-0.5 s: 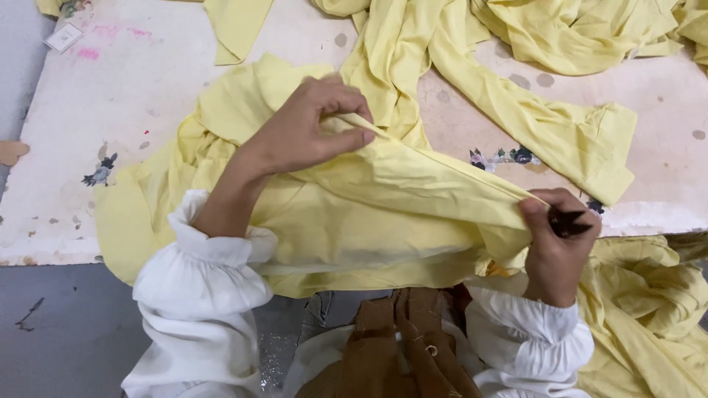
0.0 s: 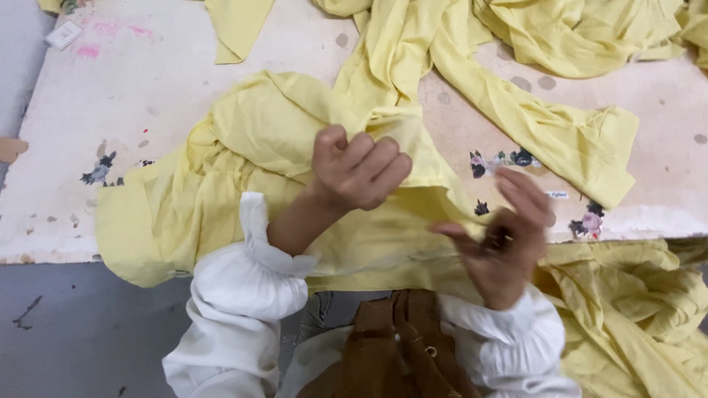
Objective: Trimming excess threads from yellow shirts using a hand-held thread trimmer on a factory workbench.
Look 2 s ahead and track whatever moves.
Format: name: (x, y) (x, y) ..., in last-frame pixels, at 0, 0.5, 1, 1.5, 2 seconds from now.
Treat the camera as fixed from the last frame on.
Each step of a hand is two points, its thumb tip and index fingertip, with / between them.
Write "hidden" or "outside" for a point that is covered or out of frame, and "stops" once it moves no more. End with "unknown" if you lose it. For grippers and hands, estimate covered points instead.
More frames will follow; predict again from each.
yellow shirt: (310, 193) (357, 192) (343, 192) (331, 192) (340, 192)
dark thread trimmer: (500, 237) (568, 218) (547, 198) (537, 193) (481, 262)
left hand: (374, 143)/(388, 164) (276, 67)/(288, 79) (345, 194)/(318, 157) (321, 175)/(316, 165) (398, 224)/(409, 228)
right hand: (452, 215)/(497, 188) (574, 186)/(566, 183) (546, 205)/(539, 192) (532, 197)/(533, 179) (442, 222)/(437, 234)

